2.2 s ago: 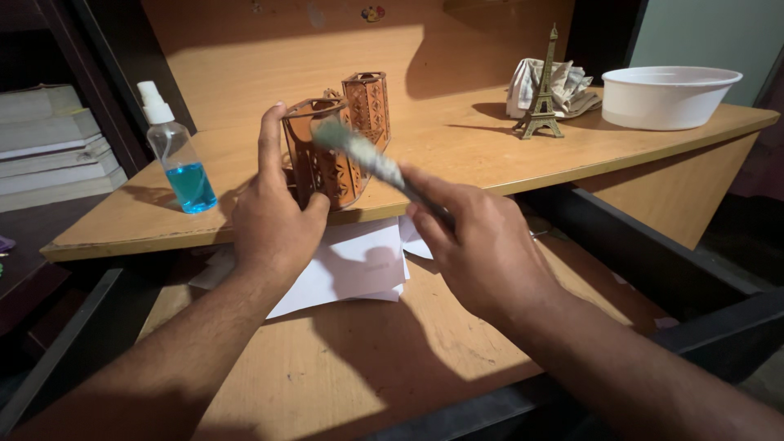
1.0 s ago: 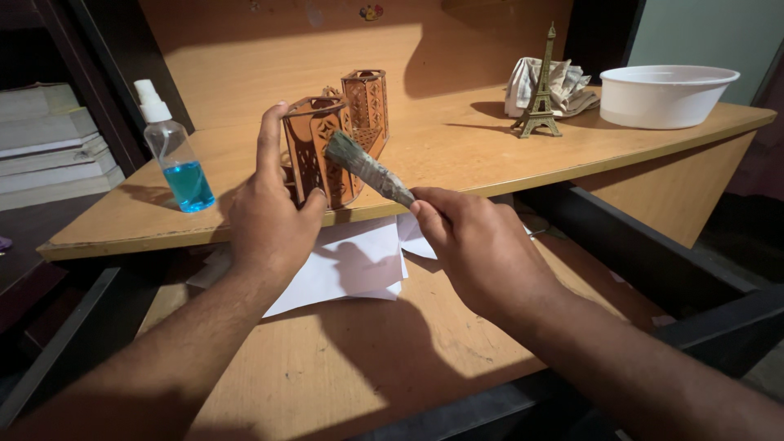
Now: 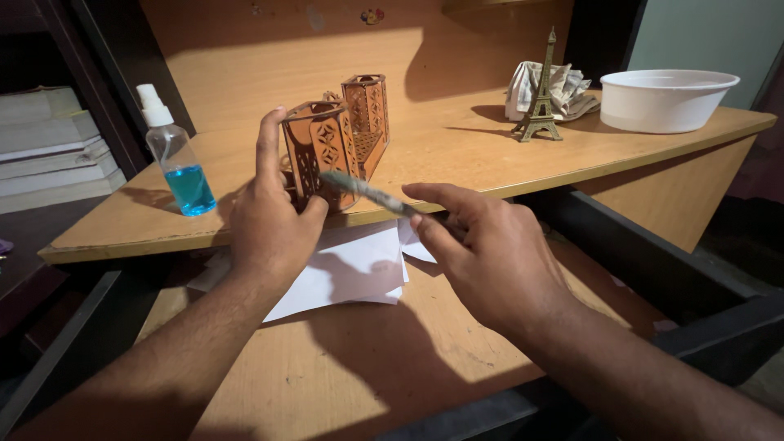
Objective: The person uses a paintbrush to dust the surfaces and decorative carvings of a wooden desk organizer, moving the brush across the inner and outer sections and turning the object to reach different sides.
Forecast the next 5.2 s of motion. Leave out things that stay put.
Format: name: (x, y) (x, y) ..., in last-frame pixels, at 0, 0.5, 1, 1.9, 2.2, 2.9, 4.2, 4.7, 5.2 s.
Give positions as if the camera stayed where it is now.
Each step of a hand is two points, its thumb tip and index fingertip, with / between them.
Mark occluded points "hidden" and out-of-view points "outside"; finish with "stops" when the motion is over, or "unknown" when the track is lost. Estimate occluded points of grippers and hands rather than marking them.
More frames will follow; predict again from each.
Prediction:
gray-handled paintbrush: (402, 209) (393, 198) (402, 177) (410, 197) (435, 185) (427, 184) (421, 206) (425, 216) (434, 205)
left hand: (318, 200)/(271, 109) (318, 200)/(271, 110) (315, 205)/(272, 108) (314, 205)/(271, 109) (324, 197)/(248, 106) (323, 211)/(253, 120) (315, 206)/(296, 177) stops
right hand: (414, 219)/(415, 189) (412, 226)/(403, 190) (413, 211)/(409, 169) (427, 215)/(423, 194) (451, 205)/(449, 185) (445, 205)/(441, 187) (440, 218)/(437, 205) (441, 219)/(450, 215) (435, 205)/(444, 201)

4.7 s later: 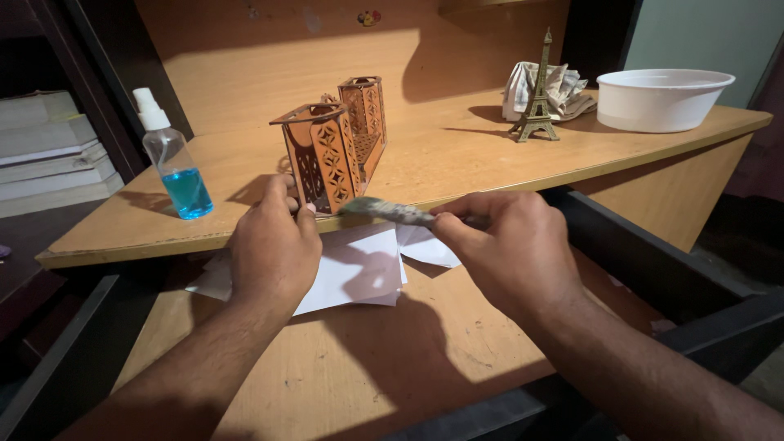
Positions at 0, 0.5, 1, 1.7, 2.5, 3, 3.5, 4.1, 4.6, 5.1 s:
carved wooden desk organizer: (336, 147) (336, 145) (337, 147) (344, 151) (370, 146) (370, 147) (369, 148) (370, 147) (377, 146) (377, 146)
gray-handled paintbrush: (423, 218) (432, 207) (419, 202) (485, 168) (444, 188) (432, 189) (472, 167) (452, 187) (435, 164) (437, 172)
left hand: (306, 209)/(291, 184) (315, 209)/(294, 185) (345, 208)/(294, 191) (349, 203)/(292, 192) (349, 208)/(307, 194) stops
right hand: (438, 221)/(447, 217) (432, 207)/(442, 203) (421, 217)/(421, 196) (493, 161)/(492, 163) (456, 177)/(448, 180) (433, 192)/(426, 181) (472, 169)/(467, 158) (463, 179)/(451, 174) (441, 182)/(431, 157) (444, 181)/(431, 165)

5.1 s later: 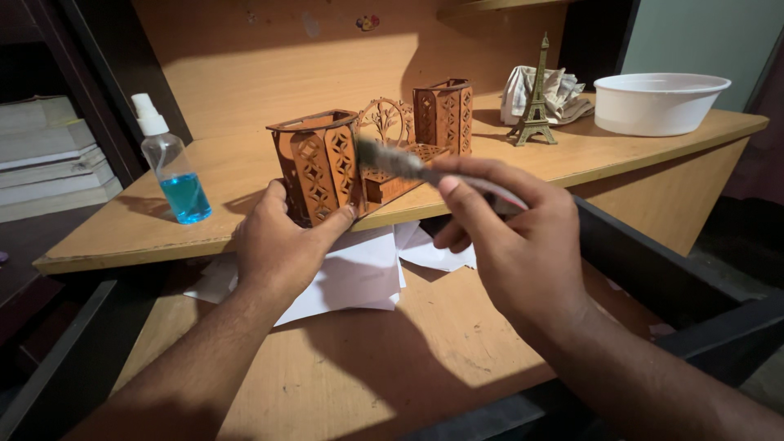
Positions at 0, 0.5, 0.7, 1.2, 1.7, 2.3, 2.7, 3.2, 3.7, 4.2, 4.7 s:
carved wooden desk organizer: (377, 152) (373, 150) (361, 151) (350, 151) (350, 152) (352, 152) (373, 152) (395, 152) (389, 152) (355, 154) (343, 152)
gray-handled paintbrush: (439, 178) (434, 202) (435, 178) (429, 188) (435, 212) (451, 199) (479, 176) (501, 169) (481, 171) (507, 163) (459, 192)
left hand: (348, 215)/(310, 200) (351, 212)/(310, 200) (355, 207)/(305, 200) (357, 212)/(302, 207) (330, 200)/(278, 160) (329, 175)/(305, 125) (389, 164)/(349, 126) (364, 141)/(384, 92) (361, 148)/(370, 127) (347, 142)/(354, 118) (353, 151)/(355, 105)
right hand: (445, 187)/(433, 171) (438, 200)/(429, 186) (442, 190)/(431, 170) (439, 194)/(428, 181) (447, 208)/(437, 202) (459, 192)/(451, 187) (485, 172)/(482, 161) (512, 158)/(508, 155) (484, 170)/(481, 162) (525, 150)/(521, 150) (475, 178)/(472, 178)

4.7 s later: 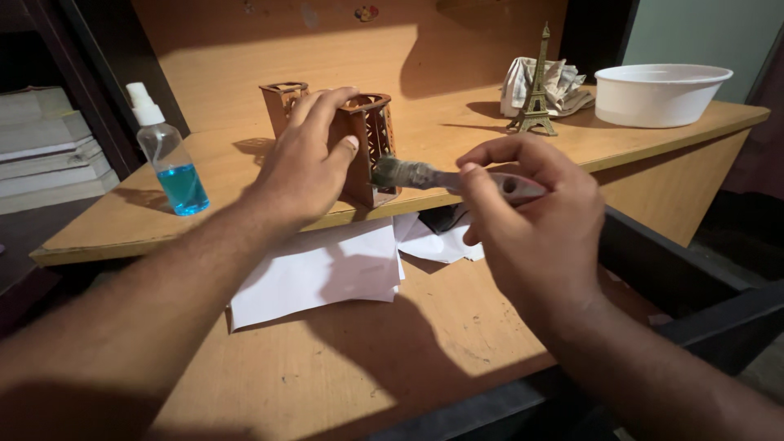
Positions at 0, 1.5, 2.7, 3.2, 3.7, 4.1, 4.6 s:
gray-handled paintbrush: (458, 181) (468, 166) (482, 165) (464, 174) (454, 184) (429, 199) (438, 193)
left hand: (352, 142)/(353, 95) (380, 215)/(373, 183) (73, 92)/(61, 67) (318, 160)/(274, 84) (380, 208)/(342, 95) (374, 213)/(346, 96) (368, 216)/(341, 106)
right hand: (474, 168)/(471, 167) (486, 152)/(498, 146) (503, 148)/(523, 139) (484, 156)/(496, 143) (451, 181)/(461, 163) (422, 208)/(422, 191) (435, 197)/(439, 180)

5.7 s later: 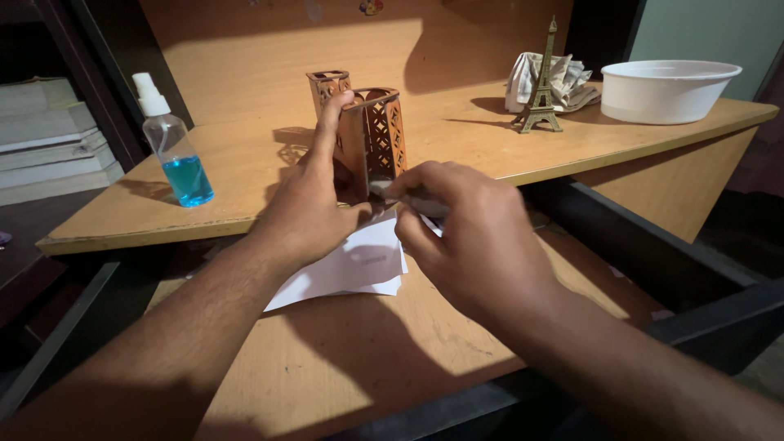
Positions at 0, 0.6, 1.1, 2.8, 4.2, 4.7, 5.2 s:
gray-handled paintbrush: (423, 205) (433, 209) (414, 192) (367, 90) (344, 94) (340, 86) (347, 89)
left hand: (373, 214)/(345, 91) (376, 214)/(336, 90) (385, 215)/(338, 93) (354, 188)/(313, 93) (349, 215)/(321, 161) (350, 207)/(326, 153) (354, 207)/(329, 157)
right hand: (403, 214)/(403, 193) (441, 222)/(438, 206) (405, 195)/(410, 179) (368, 12)/(379, 19) (331, 33)/(336, 43) (330, 54)/(344, 56) (331, 49)/(341, 45)

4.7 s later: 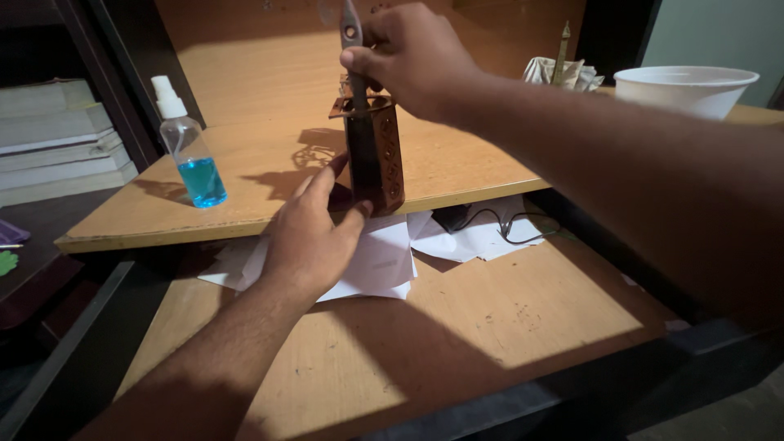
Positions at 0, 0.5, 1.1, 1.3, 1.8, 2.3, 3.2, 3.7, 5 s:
left hand: (365, 209)/(342, 155) (369, 209)/(344, 158) (368, 211)/(345, 160) (368, 210)/(345, 165) (368, 210)/(345, 161) (367, 210)/(346, 160) (366, 212)/(346, 163) (367, 212)/(347, 165) (373, 222)/(348, 193)
right hand: (349, 57)/(362, 59) (350, 51)/(359, 48) (345, 54)/(352, 48) (345, 50)/(352, 44) (345, 52)/(354, 45) (343, 53)/(347, 42) (340, 59)/(349, 48) (352, 60)/(359, 51) (352, 57)/(359, 45)

